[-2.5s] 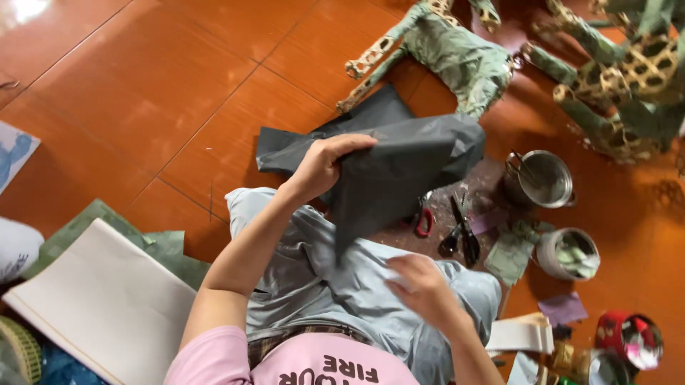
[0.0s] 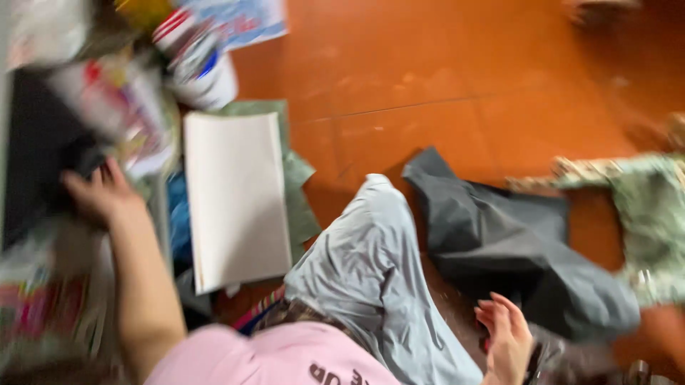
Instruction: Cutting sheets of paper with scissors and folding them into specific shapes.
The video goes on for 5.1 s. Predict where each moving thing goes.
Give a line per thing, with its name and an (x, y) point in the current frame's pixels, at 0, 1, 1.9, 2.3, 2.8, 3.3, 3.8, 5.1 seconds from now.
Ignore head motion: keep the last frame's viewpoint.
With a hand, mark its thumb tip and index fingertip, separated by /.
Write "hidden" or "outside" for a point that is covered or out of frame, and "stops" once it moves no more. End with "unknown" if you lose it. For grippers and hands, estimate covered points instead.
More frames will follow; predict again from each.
red-handled scissors: (544, 371) (544, 371) (544, 371) (544, 371) (544, 371) (529, 366) (516, 372) (535, 373)
left hand: (70, 169)/(84, 159) outside outside (469, 247)/(476, 241) (429, 228)/(428, 215) (440, 238)/(441, 229) (421, 205)/(420, 197) (398, 174)/(395, 173)
right hand: (502, 308)/(496, 297) (429, 337)/(433, 340) (426, 337)/(433, 331) (428, 333)/(434, 328) (443, 328)/(442, 320) (486, 351)/(499, 350) (491, 370)/(513, 363) (498, 343)/(506, 342)

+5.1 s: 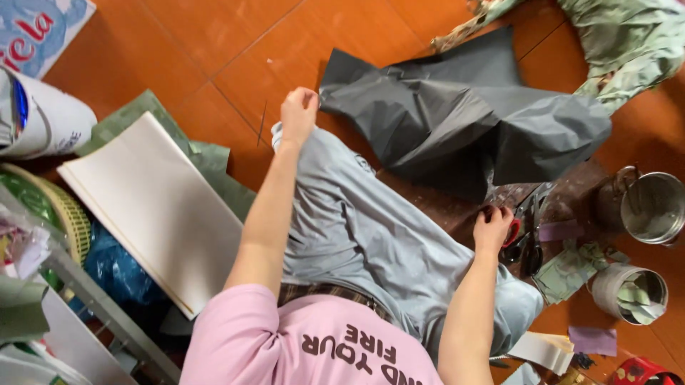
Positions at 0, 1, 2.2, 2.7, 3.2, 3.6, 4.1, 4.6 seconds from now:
large black paper sheet: (460, 120) (460, 120) (468, 138) (460, 144) (464, 162) (528, 118) (470, 125) (423, 125)
red-handled scissors: (513, 222) (513, 221) (539, 247) (543, 243) stops
left hand: (312, 97)/(310, 98) (309, 293)/(309, 282) (383, 99)/(376, 84) (391, 104)/(381, 106) (371, 91)/(372, 93) (342, 37)/(343, 43) (323, 61)/(325, 69) (315, 78)/(322, 82)
right hand: (482, 210)/(489, 205) (482, 205)/(489, 201) (492, 230)/(514, 223) (496, 211)/(490, 209) (483, 225)/(486, 216) (513, 245)/(512, 236) (498, 187)/(492, 183) (455, 180)/(460, 181)

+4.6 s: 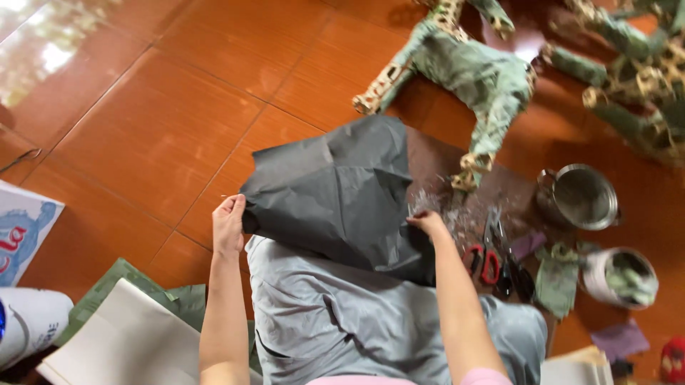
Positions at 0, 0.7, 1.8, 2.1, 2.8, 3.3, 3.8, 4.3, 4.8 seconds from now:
large black paper sheet: (337, 195) (351, 202) (366, 149) (353, 159) (334, 177) stops
left hand: (239, 194)/(247, 196) (223, 179)/(233, 184) (235, 182)/(234, 196) (259, 203)/(262, 212) (251, 223)/(248, 231) (254, 220)/(248, 228) (250, 224)/(238, 216) (297, 231)/(296, 209) (247, 188)/(245, 181)
right hand: (406, 220)/(411, 219) (454, 184)/(452, 175) (462, 216)/(462, 217) (435, 224)/(435, 226) (418, 223)/(422, 232) (418, 222)/(427, 230) (410, 220)/(415, 208) (338, 224)/(333, 205) (422, 175)/(426, 168)

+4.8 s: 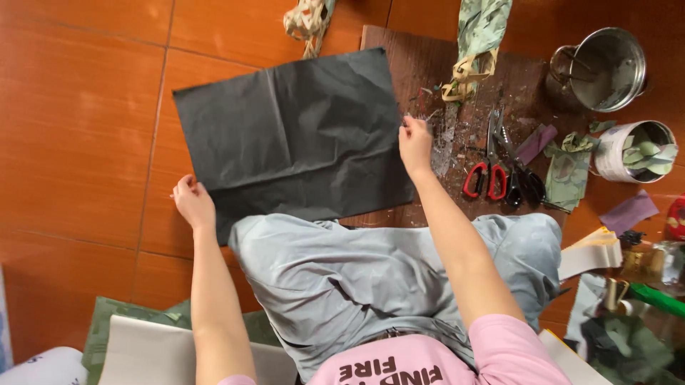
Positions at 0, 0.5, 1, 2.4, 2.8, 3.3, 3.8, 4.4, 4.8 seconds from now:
large black paper sheet: (294, 144) (310, 142) (309, 143) (306, 165) (308, 167) (311, 169) (308, 171) (310, 171) (315, 167)
left hand: (200, 182)/(195, 175) (217, 159)/(205, 159) (181, 132)/(182, 139) (222, 206)/(219, 216) (225, 203)/(220, 212) (242, 176)/(210, 157) (315, 168)/(293, 139) (319, 167)/(295, 134) (304, 185)/(292, 146)
right hand: (399, 126)/(401, 117) (396, 115)/(406, 115) (415, 92)/(416, 98) (404, 158)/(411, 144) (407, 160)/(406, 144) (410, 161)/(411, 145) (407, 162)/(407, 147) (344, 162)/(340, 149) (346, 152)/(347, 127)

